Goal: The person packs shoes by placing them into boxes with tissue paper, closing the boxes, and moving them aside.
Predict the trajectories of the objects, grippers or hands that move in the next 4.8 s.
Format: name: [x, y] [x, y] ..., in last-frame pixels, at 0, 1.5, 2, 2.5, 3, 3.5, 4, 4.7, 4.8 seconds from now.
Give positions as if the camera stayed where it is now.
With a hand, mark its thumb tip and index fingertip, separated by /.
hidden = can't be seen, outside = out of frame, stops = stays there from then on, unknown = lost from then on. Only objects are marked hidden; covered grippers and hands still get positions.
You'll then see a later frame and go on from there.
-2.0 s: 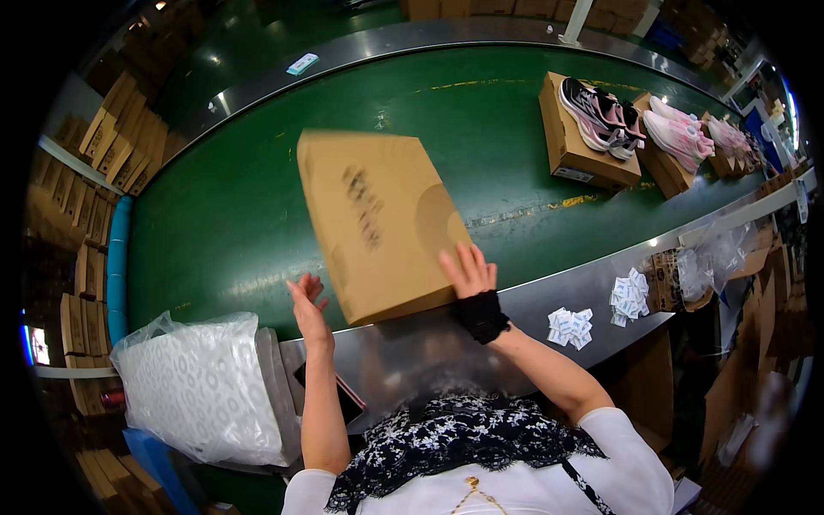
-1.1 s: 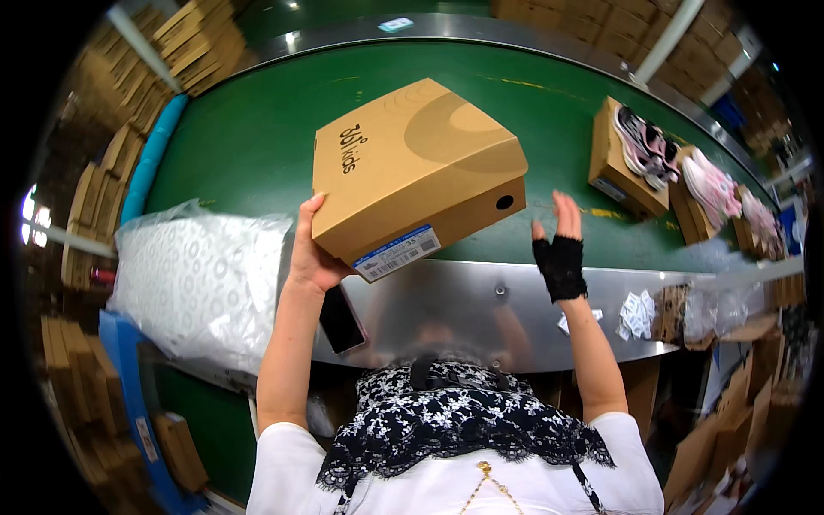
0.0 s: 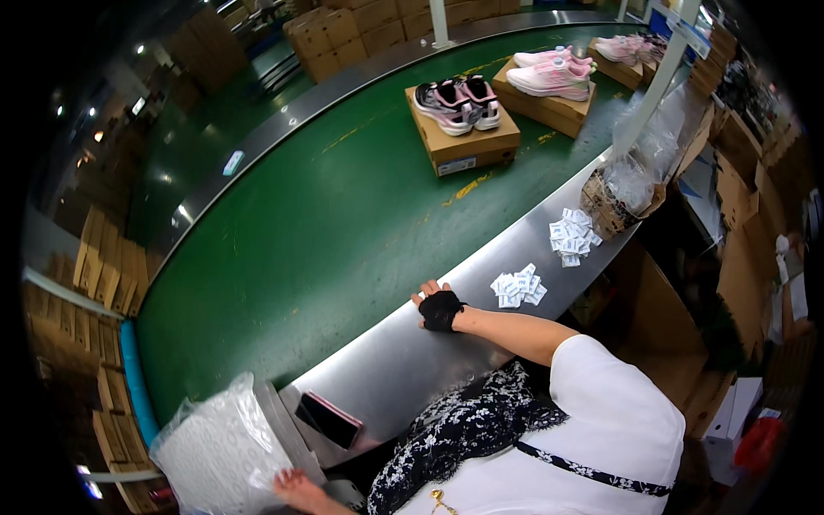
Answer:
black and pink sneaker: [443, 108] [361, 234] [296, 397] [364, 412] [357, 374] [355, 391] [353, 422] [328, 433] [328, 433]
black and pink sneaker: [479, 102] [395, 193] [315, 349] [372, 358] [381, 341] [371, 351] [347, 377] [339, 376] [339, 376]
left hand: [273, 491]/[275, 482] [349, 399]/[354, 395] [315, 355]/[300, 342] [393, 379]/[381, 367] [387, 392]/[377, 378] [310, 461]/[308, 455] outside outside outside
right hand: [416, 327]/[410, 300] [425, 247]/[413, 217] [368, 371]/[354, 343] [442, 373]/[420, 360] [427, 392]/[421, 382] [417, 389]/[402, 375] [377, 392]/[366, 379] [301, 461]/[286, 454] [282, 482]/[262, 476]

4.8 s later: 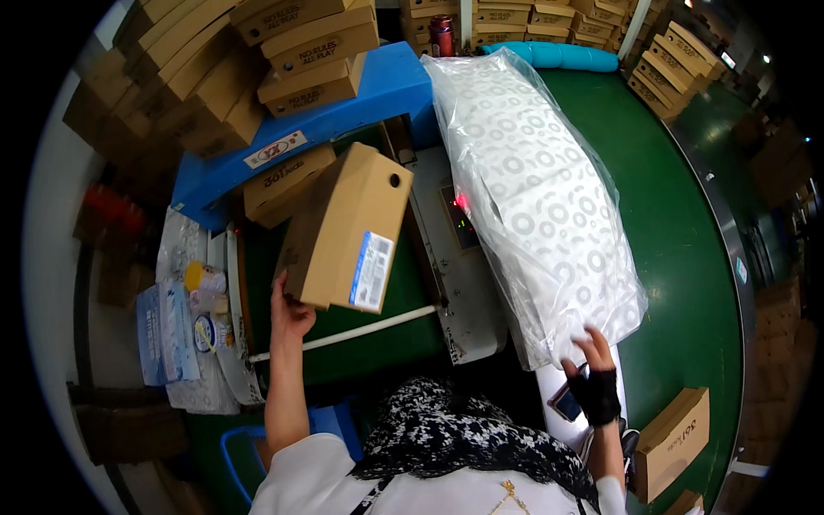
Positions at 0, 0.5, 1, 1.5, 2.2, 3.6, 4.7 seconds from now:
brown 361 kids shoebox: [345, 229] [469, 294] [558, 285] [591, 259] [601, 243] [575, 268] [525, 262]
left hand: [282, 273]/[301, 269] [336, 277]/[366, 276] [418, 224]/[445, 233] [528, 221]/[535, 236] [654, 310]/[641, 264] [495, 158]/[491, 163] [519, 276]/[516, 259]
right hand: [565, 364]/[578, 339] [547, 305]/[576, 223] [599, 326]/[639, 269] [609, 336]/[641, 306] [701, 302]/[687, 286] [541, 370]/[564, 343] [554, 317]/[594, 298]

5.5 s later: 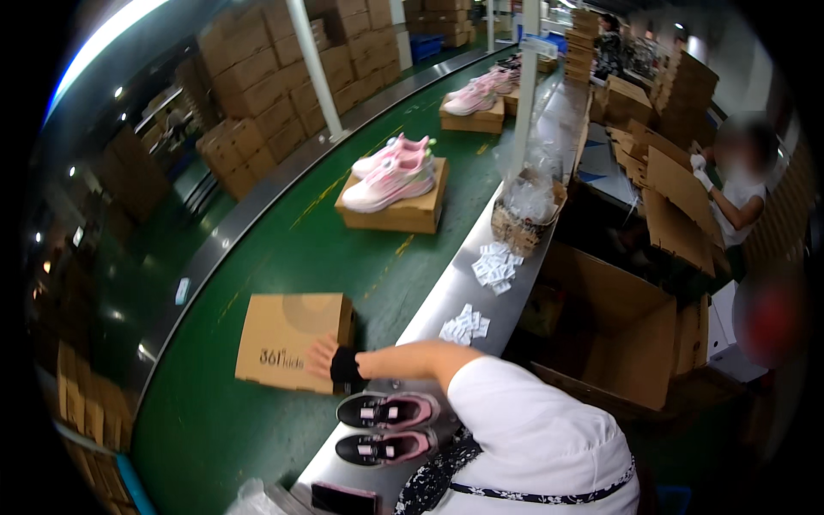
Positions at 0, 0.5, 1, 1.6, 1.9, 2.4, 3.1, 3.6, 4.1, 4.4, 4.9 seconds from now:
brown 361 kids shoebox: [296, 341] [307, 325] [316, 323] [326, 331] [325, 332] [321, 338] [312, 332] [289, 340] stops
black and pink sneaker: [384, 448] [384, 448] [384, 448] [384, 448] [384, 448] [384, 448] [384, 448] [384, 448] [384, 448] [390, 466] [281, 366]
small white desiccant packet: hidden hidden [444, 341] [310, 406] [310, 406] [310, 406] [310, 406] hidden hidden hidden hidden
patterned white tissue paper sheet: hidden hidden hidden outside outside outside outside [252, 417] [305, 340] [313, 316] [295, 339]
left hand: [305, 507]/[289, 510] [299, 410]/[301, 412] [292, 444]/[285, 442] outside outside outside unknown
right hand: [320, 375]/[306, 367] [333, 292]/[337, 281] [449, 338]/[447, 333] [341, 402]/[327, 398] [351, 403]/[338, 406] [344, 404]/[332, 406] [342, 400]/[326, 400] [297, 301]/[305, 285] [425, 273]/[426, 273] [440, 470]/[428, 463] [297, 374]/[302, 369]

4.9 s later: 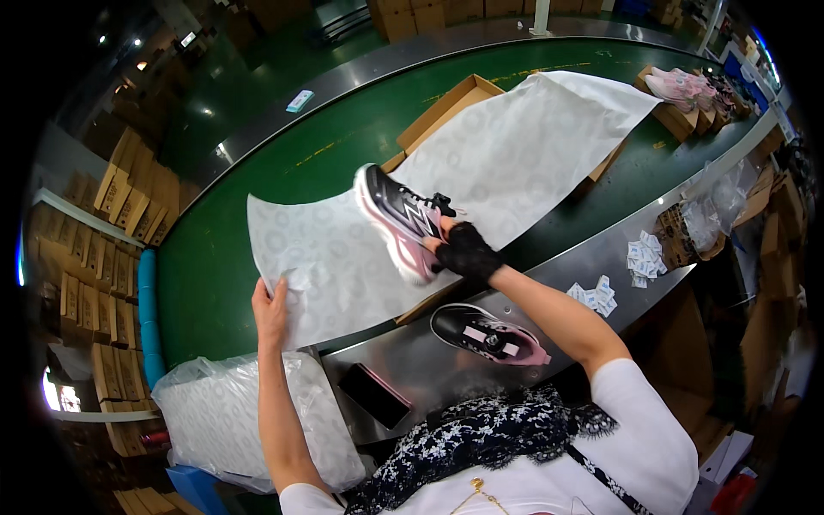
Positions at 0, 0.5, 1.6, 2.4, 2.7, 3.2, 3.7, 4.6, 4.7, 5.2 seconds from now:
brown 361 kids shoebox: [463, 180] [463, 180] [463, 180] [380, 239] [371, 235] [250, 353] hidden hidden hidden hidden
black and pink sneaker: [489, 335] [489, 335] [392, 262] hidden hidden hidden hidden hidden hidden hidden
brown 361 kids shoebox: [593, 137] [593, 137] [593, 137] [593, 137] [593, 137] [593, 137] [593, 137] [532, 160] [525, 169] [502, 214]
white and pink sneaker: [579, 113] [579, 113] [579, 113] [579, 113] [579, 113] [579, 113] [579, 113] [579, 113] [579, 113] [471, 199]
white and pink sneaker: [582, 87] [582, 87] [582, 87] [582, 87] [582, 87] [582, 87] [582, 87] [582, 87] [582, 87] [515, 163]
small white desiccant packet: hidden hidden hidden hidden hidden hidden [569, 291] [444, 334] [425, 342] [408, 363]
patterned white tissue paper sheet: [451, 206] [414, 212] [429, 191] hidden hidden hidden hidden hidden hidden hidden
left hand: [283, 279]/[283, 273] [378, 244]/[365, 229] [396, 290]/[375, 275] [342, 291]/[355, 289] [330, 273]/[354, 268] [232, 440]/[232, 417] [262, 480]/[260, 471] [450, 326]/[457, 327] [432, 333]/[438, 333] [402, 352]/[406, 346]
right hand: [426, 242]/[430, 237] [455, 226]/[448, 192] [474, 297]/[462, 296] [463, 270]/[438, 256] [447, 252]/[418, 235] [543, 257]/[537, 240] [568, 298]/[570, 284] [540, 185]/[544, 191] [510, 210]/[517, 213] [502, 229]/[498, 191]

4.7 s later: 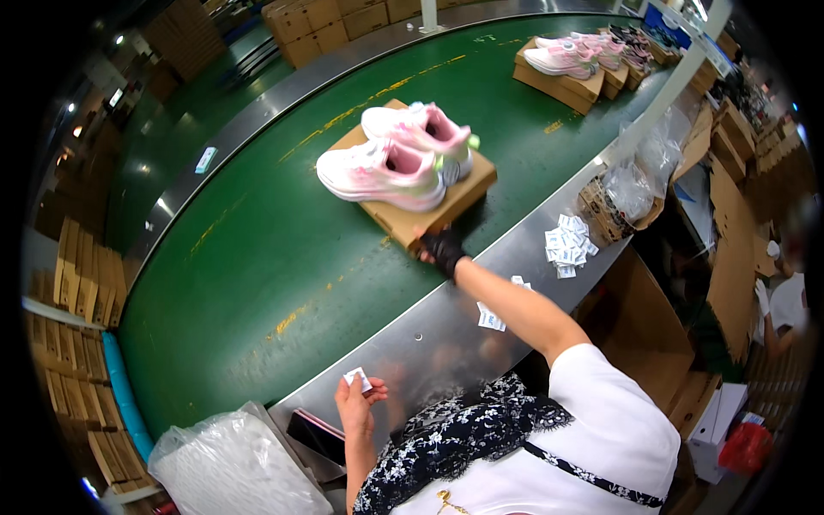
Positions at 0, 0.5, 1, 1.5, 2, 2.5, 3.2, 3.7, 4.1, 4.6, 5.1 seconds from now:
brown 361 kids shoebox: [415, 187] [363, 263] [363, 263] [363, 263] [340, 254] [370, 245] [370, 245] [370, 245] [370, 245] [370, 245] [352, 252]
white and pink sneaker: [381, 176] [351, 242] [344, 412] [381, 417] [387, 412] stops
white and pink sneaker: [418, 134] [395, 188] [385, 378] [366, 371] stops
small white desiccant packet: [357, 379] [349, 395] hidden hidden hidden [365, 303] [347, 307] stops
left hand: [355, 372]/[363, 370] [332, 395]/[335, 389] [305, 351]/[301, 339] [349, 373]/[336, 362] [331, 303]/[338, 303] [338, 331]/[341, 316] unknown
right hand: [411, 230]/[422, 231] [393, 261]/[379, 223] [352, 398]/[358, 353] [424, 410]/[416, 386] [411, 298]/[398, 257] [498, 270]/[494, 271] [452, 355]/[444, 351] outside outside [456, 456]/[430, 461] [390, 321]/[378, 299]

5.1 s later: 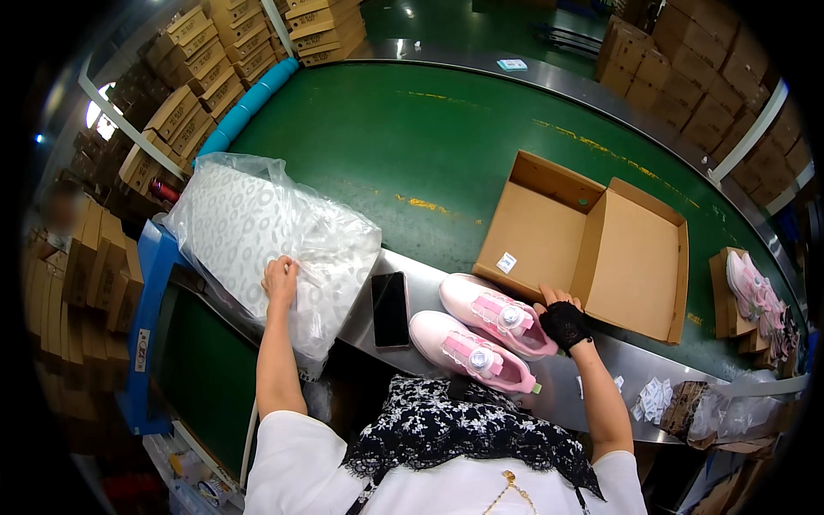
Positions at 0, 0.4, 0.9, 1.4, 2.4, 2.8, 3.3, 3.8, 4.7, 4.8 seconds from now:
brown 361 kids shoebox: [582, 245] [590, 246] [605, 218] [605, 218] [605, 218] [605, 218] [605, 218] [605, 218] [557, 220] [546, 205]
white and pink sneaker: [471, 353] [471, 353] [471, 353] [471, 353] [556, 241] hidden hidden hidden hidden hidden
white and pink sneaker: [497, 315] [497, 315] [497, 315] [497, 315] [497, 315] [497, 315] [497, 315] [512, 293] [557, 228] [557, 228]
patterned white tissue paper sheet: [264, 232] [284, 201] [507, 216] [619, 245] [602, 239] [600, 235] [602, 231] [585, 197] stops
left hand: [294, 265]/[286, 266] [233, 181]/[244, 192] [570, 234]/[564, 206] [450, 195]/[427, 192] [427, 177]/[426, 170] [522, 236]/[525, 223] [538, 259]/[540, 229] [479, 324]/[484, 290] [479, 206]/[485, 213] [461, 201]/[468, 209]
right hand: [538, 308]/[546, 287] [535, 306]/[542, 282] [638, 271]/[659, 267] [694, 360]/[717, 355] [554, 256]/[563, 257] [534, 261]/[537, 243] [567, 364]/[575, 353] [566, 330]/[568, 310] [570, 300]/[586, 282] [568, 301]/[577, 277]

